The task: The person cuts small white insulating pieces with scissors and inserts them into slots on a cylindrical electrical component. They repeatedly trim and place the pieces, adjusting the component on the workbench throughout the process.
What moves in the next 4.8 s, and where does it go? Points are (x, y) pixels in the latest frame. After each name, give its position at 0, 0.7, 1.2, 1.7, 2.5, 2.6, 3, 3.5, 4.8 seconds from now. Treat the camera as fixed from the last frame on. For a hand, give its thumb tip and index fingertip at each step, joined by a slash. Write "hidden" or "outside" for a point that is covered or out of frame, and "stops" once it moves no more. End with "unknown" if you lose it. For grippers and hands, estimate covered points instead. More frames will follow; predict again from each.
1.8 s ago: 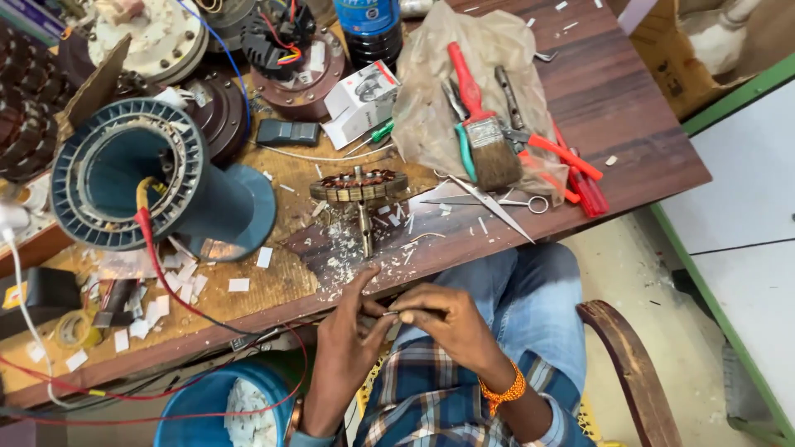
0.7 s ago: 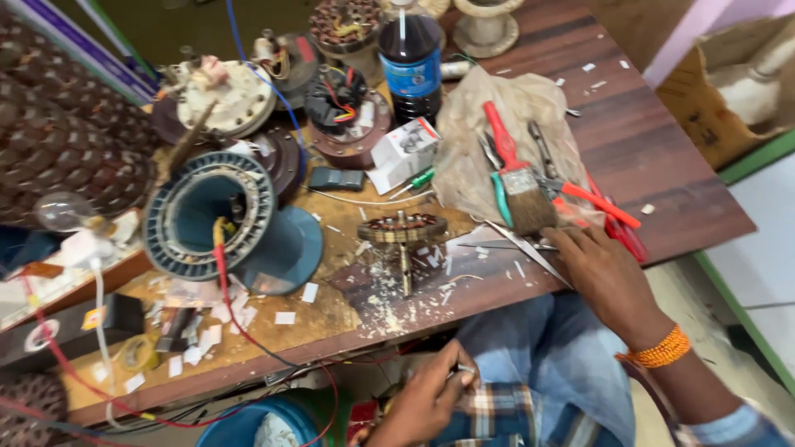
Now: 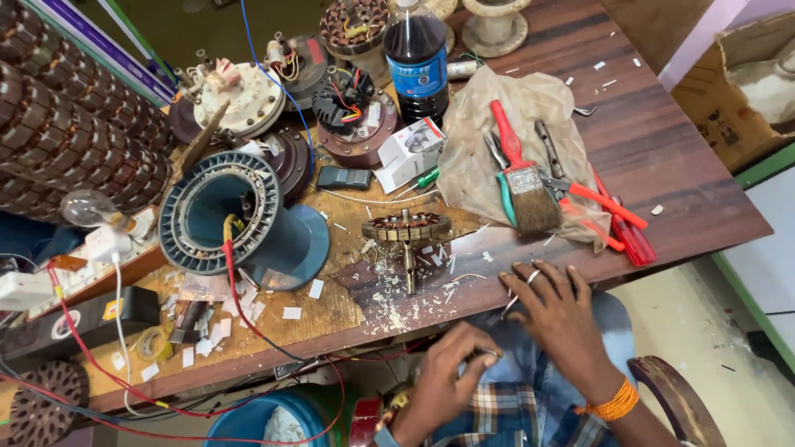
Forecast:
steel scissors: (519, 293) (497, 348) (505, 366) (560, 395) (555, 381) (554, 385) (552, 390) (539, 385) (534, 389)
small white insulating piece: (492, 354) (488, 308) (485, 277) (571, 308) (544, 330) (538, 332) (531, 335) (521, 338) (513, 341)
left hand: (495, 357)/(493, 351) (478, 282)/(488, 287) (473, 271)/(488, 279) (563, 297)/(575, 304) (537, 323)/(537, 320) (533, 324)/(532, 325) (528, 327)/(527, 328) (517, 329)/(517, 330) (509, 328)/(510, 330)
right hand: (513, 319)/(510, 276) (530, 331)/(533, 312) (533, 427)/(511, 372) (569, 446)/(542, 388) outside/(530, 397) outside/(528, 402) outside/(525, 407) outside/(524, 410) outside/(533, 429)

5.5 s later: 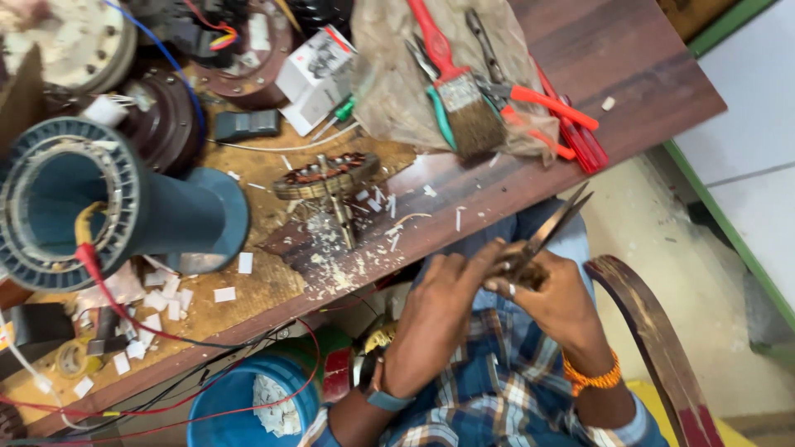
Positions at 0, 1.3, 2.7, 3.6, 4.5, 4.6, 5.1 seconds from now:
steel scissors: (534, 245) (579, 259) (468, 274) (467, 279) (480, 175) (474, 161) (455, 166)
small white insulating piece: hidden (520, 285) (437, 234) (431, 237) (427, 248) (434, 252) (430, 246)
left hand: (464, 294)/(494, 237) (517, 289)/(515, 273) (428, 231)/(432, 222) (424, 230)/(427, 229) (413, 248)/(419, 238) (419, 252)/(425, 245) (421, 248)/(425, 239)
right hand: (493, 284)/(493, 258) (529, 289)/(530, 274) (480, 330)/(456, 301) (492, 343)/(473, 326) (515, 205)/(511, 169) (518, 190)/(518, 161) (442, 246)/(439, 230)

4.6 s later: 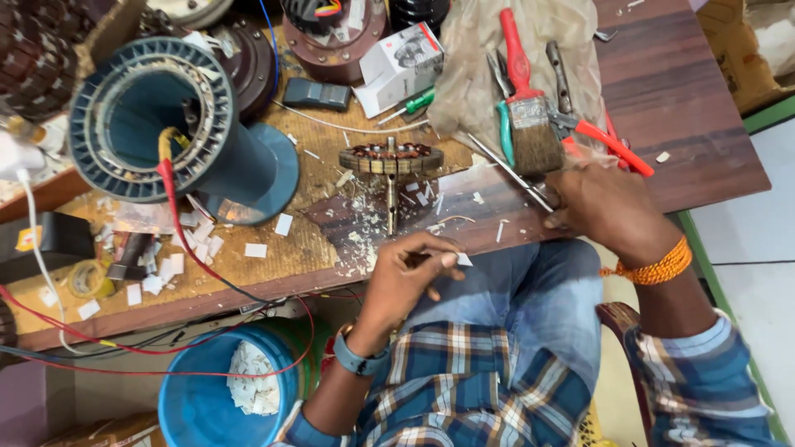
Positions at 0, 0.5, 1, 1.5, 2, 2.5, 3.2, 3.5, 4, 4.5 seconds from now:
small white insulating piece: (463, 260) (460, 253) (454, 260) (457, 249) (464, 253) (451, 272) (457, 274) (451, 284) (453, 303) (440, 300)
left hand: (450, 256)/(455, 251) (452, 252)/(458, 246) (444, 261)/(450, 254) (453, 256)/(451, 240) (459, 258)/(458, 247) (443, 274)/(447, 267) (447, 279)/(445, 272) (448, 288)/(442, 279) (445, 316)/(445, 291) (429, 310)/(434, 294)
right hand: (553, 221)/(559, 194) (472, 256)/(471, 240) (460, 258)/(469, 249) (465, 244)/(463, 240) (470, 254)/(475, 243) (462, 274)/(470, 269) (462, 281)/(460, 268) (454, 282)/(455, 275) (461, 295)/(461, 295) (447, 297)/(444, 298)

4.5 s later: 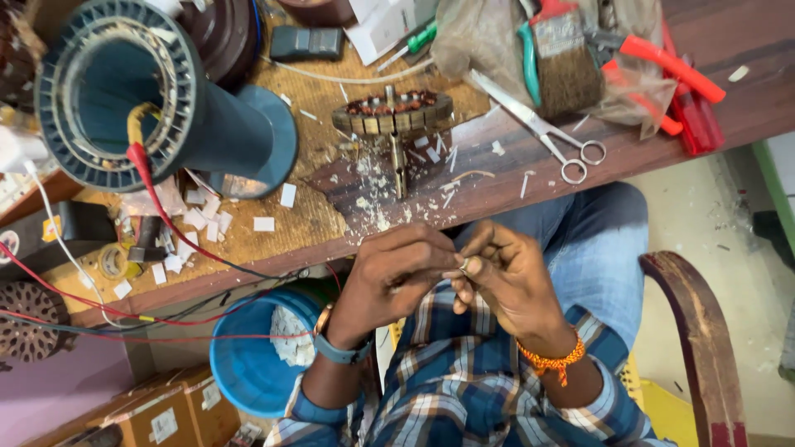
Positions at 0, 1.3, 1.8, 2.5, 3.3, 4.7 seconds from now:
round copper-wound stator with shaft: (393, 114) (410, 135) (400, 129) (415, 120) (425, 119) (443, 112)
small white insulating piece: (463, 263) (428, 156) (432, 154) (451, 122) (451, 129) hidden
left hand: (451, 277)/(455, 259) (415, 157)/(419, 102) (410, 151)/(403, 78) (432, 135)/(423, 105) (443, 140)/(433, 97) (459, 129)/(452, 88)
right hand: (471, 259)/(469, 260) (435, 148)/(438, 143) (443, 146)/(442, 140) (467, 118)/(471, 106) (484, 127)/(463, 117) (501, 118)/(466, 112)

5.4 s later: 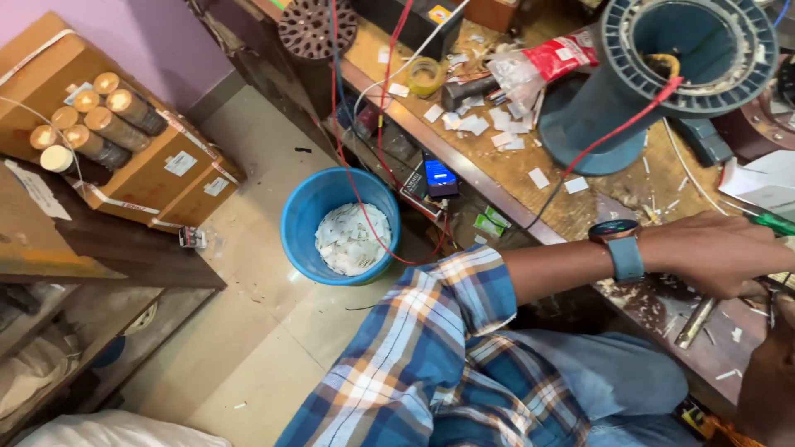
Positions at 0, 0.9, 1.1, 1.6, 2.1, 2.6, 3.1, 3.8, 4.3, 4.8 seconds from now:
round copper-wound stator with shaft: (758, 273) (766, 281) (765, 281) (749, 275) (747, 270) (716, 261) (716, 265) (703, 263) stops
small white insulating piece: hidden hidden hidden (752, 289) (748, 281) (719, 275) (714, 274) hidden hidden hidden
left hand: (777, 304)/outside (774, 285)/outside (780, 296)/outside (754, 291)/outside (760, 280)/outside (702, 278)/(734, 237) (701, 270)/(726, 240) (684, 272)/(708, 242) (694, 271)/(699, 242) (690, 267)/(691, 239)

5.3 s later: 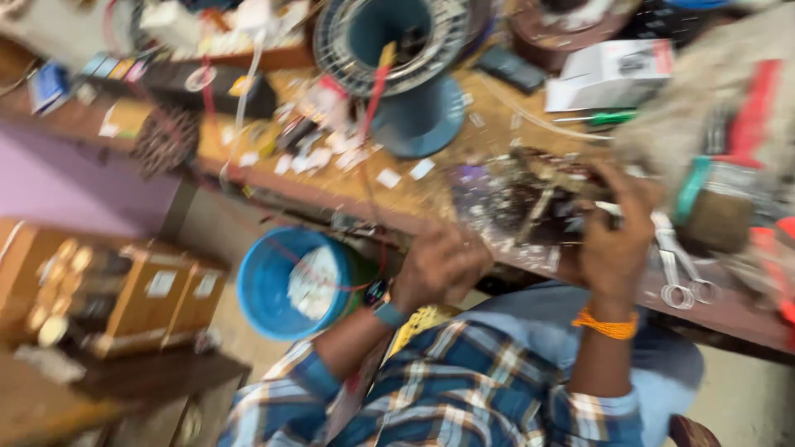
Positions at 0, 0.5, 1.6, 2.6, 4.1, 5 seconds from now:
left hand: (482, 266)/(485, 246) (372, 196)/(376, 183) (395, 201)/(379, 187) (419, 199)/(412, 169) (389, 168)/(359, 137) (492, 351)/(506, 336)
right hand: (584, 202)/(595, 164) (571, 197)/(596, 166) (572, 198)/(596, 170) (604, 197)/(621, 175) (625, 194)/(625, 183) outside/(781, 435)

